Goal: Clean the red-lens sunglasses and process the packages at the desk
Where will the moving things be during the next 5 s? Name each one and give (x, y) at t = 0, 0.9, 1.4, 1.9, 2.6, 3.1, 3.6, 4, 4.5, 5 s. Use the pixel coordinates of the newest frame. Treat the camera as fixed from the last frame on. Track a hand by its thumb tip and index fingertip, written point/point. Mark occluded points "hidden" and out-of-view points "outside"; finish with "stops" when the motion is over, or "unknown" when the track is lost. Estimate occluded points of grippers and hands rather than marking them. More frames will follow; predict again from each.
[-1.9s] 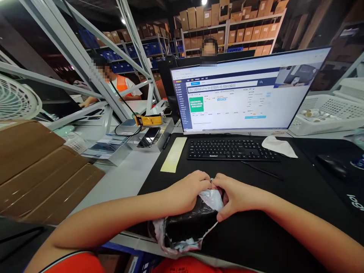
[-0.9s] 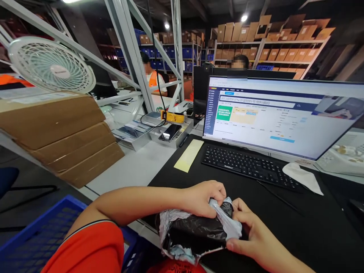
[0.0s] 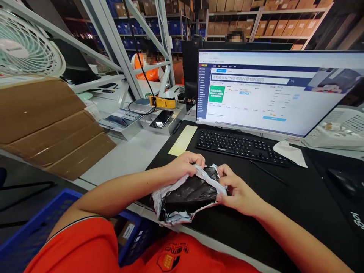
gray and black plastic mailer bag: (188, 194) (190, 186) (202, 191) (221, 194) (220, 180) (220, 180) (220, 180) (220, 179) (220, 180) (220, 185)
thin black knife: (267, 172) (267, 172) (267, 172) (267, 172) (266, 170) (272, 207) (269, 198) (279, 170) (265, 186) (273, 177)
left hand: (193, 175)/(190, 170) (179, 175)/(179, 174) (190, 197)/(188, 201) (229, 201)/(222, 203) (237, 181)/(228, 188) (239, 178)/(229, 187) (241, 180)/(229, 188) (241, 181)/(229, 189) (241, 182)/(229, 191) (246, 197)/(230, 196)
right hand: (215, 200)/(226, 202) (183, 232)/(185, 205) (220, 190)/(221, 189) (239, 180)/(231, 179) (273, 179)/(268, 174) (297, 219)/(279, 202) (293, 201)/(271, 193) (307, 177)/(291, 168) (299, 185)/(277, 178) (277, 178)/(271, 171)

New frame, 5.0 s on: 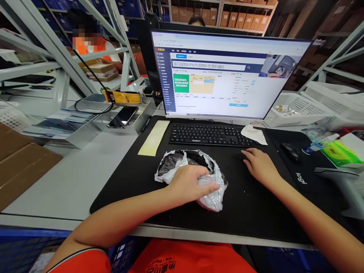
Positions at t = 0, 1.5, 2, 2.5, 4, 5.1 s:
gray and black plastic mailer bag: (192, 177) (196, 182) (195, 191) (195, 186) (191, 181) (195, 179)
thin black knife: (241, 159) (257, 163) (257, 163) (248, 161) (239, 203) (232, 200)
left hand: (216, 184)/(202, 186) (208, 188)/(191, 196) (208, 201)/(188, 205) (207, 194)/(192, 201) (211, 188)/(197, 196) (214, 188)/(199, 196)
right hand: (244, 159)/(239, 153) (207, 163)/(222, 167) (227, 149)/(225, 156) (259, 168)/(253, 165) (284, 251)/(244, 208) (283, 251)/(240, 206)

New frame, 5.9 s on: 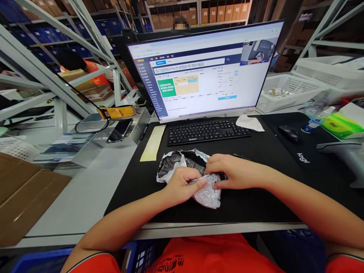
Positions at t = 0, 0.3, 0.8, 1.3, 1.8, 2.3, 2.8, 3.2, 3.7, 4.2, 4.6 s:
gray and black plastic mailer bag: (191, 176) (190, 178) (190, 181) (189, 184) (192, 185) (189, 186) (194, 183) (187, 189) (194, 195) (189, 202) (178, 205)
left hand: (210, 180)/(197, 190) (208, 183)/(193, 193) (202, 196)/(183, 202) (190, 245)/(164, 230) (180, 229)/(162, 229) (171, 236)/(155, 232) (188, 259)/(169, 229) (193, 268)/(169, 236) (162, 188)/(160, 174) (171, 175)/(175, 164) (150, 176)/(163, 172)
right hand: (216, 189)/(207, 180) (211, 195)/(216, 181) (209, 196)/(224, 183) (215, 176)/(231, 171) (230, 184)/(242, 183) (230, 179)/(241, 179) (200, 197)/(195, 181) (207, 176)/(207, 173) (188, 182)/(182, 167) (197, 191)/(187, 187) (188, 203)/(174, 201)

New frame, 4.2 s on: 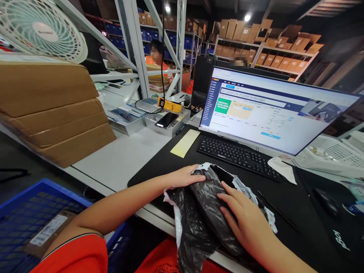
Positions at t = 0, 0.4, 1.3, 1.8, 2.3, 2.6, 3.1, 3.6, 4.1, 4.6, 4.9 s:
gray and black plastic mailer bag: (213, 212) (214, 209) (203, 187) (205, 197) (211, 193) (202, 179) (194, 176) (186, 180) (189, 195) (186, 201) (184, 200)
left hand: (204, 178)/(207, 170) (200, 170)/(208, 172) (205, 211)/(210, 206) (204, 232)/(191, 231) (210, 210)/(201, 211) (205, 158)/(204, 166) (165, 146)/(169, 154) (157, 172)/(145, 157) (174, 199)/(180, 184) (174, 205)/(172, 212) (178, 203)/(180, 180)
right hand: (226, 206)/(219, 197) (221, 212)/(209, 203) (219, 204)/(207, 197) (225, 211)/(230, 233) (239, 181)/(250, 204) (221, 168)/(217, 165) (204, 186)/(196, 177) (190, 184)/(186, 185) (186, 208)/(185, 212) (194, 187)/(188, 185) (198, 188)/(193, 192)

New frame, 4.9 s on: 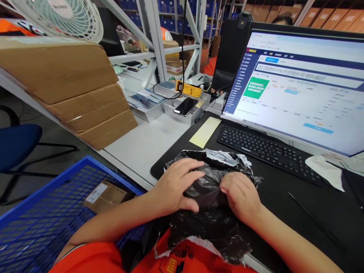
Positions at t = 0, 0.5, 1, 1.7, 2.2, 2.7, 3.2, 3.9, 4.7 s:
gray and black plastic mailer bag: (209, 199) (211, 203) (212, 184) (212, 181) (214, 188) (211, 189) (214, 189) (211, 196) (210, 190)
white sunglasses box: hidden hidden hidden (217, 181) (206, 183) (198, 182) (200, 184) (191, 194) (189, 177)
left hand: (203, 202)/(204, 176) (200, 164)/(204, 159) (195, 160)/(213, 157) (187, 149)/(200, 151) (197, 224)/(186, 196) (180, 227)/(170, 195) (180, 201)/(182, 197) (175, 214)/(174, 200) (178, 171)/(182, 169)
right hand: (225, 188)/(218, 191) (228, 232)/(231, 239) (208, 188)/(210, 165) (223, 212)/(218, 209) (211, 190)/(193, 169) (211, 183)/(187, 170) (206, 196)/(193, 171) (193, 200)/(176, 187) (186, 191)/(182, 169)

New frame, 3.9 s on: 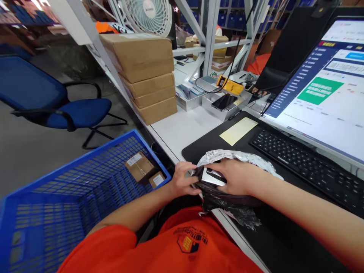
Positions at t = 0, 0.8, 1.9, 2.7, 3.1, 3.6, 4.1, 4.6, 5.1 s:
gray and black plastic mailer bag: (234, 188) (234, 182) (248, 158) (308, 222) (328, 249) (277, 197) (180, 94) (200, 113) (200, 113)
white sunglasses box: (216, 179) (217, 164) (275, 158) outside outside outside outside (294, 189) (283, 188)
left hand: (199, 190)/(198, 180) (207, 157)/(210, 157) (258, 128)/(272, 116) (326, 195)/(309, 171) (346, 204)/(308, 198) (260, 156)/(247, 154) (164, 110)/(161, 107) (170, 127)/(159, 105) (237, 176)/(248, 143)
right hand: (217, 185)/(204, 169) (212, 174)/(211, 155) (259, 172)/(276, 141) (330, 262)/outside outside outside outside (319, 227)/(329, 195) (297, 238)/(316, 206)

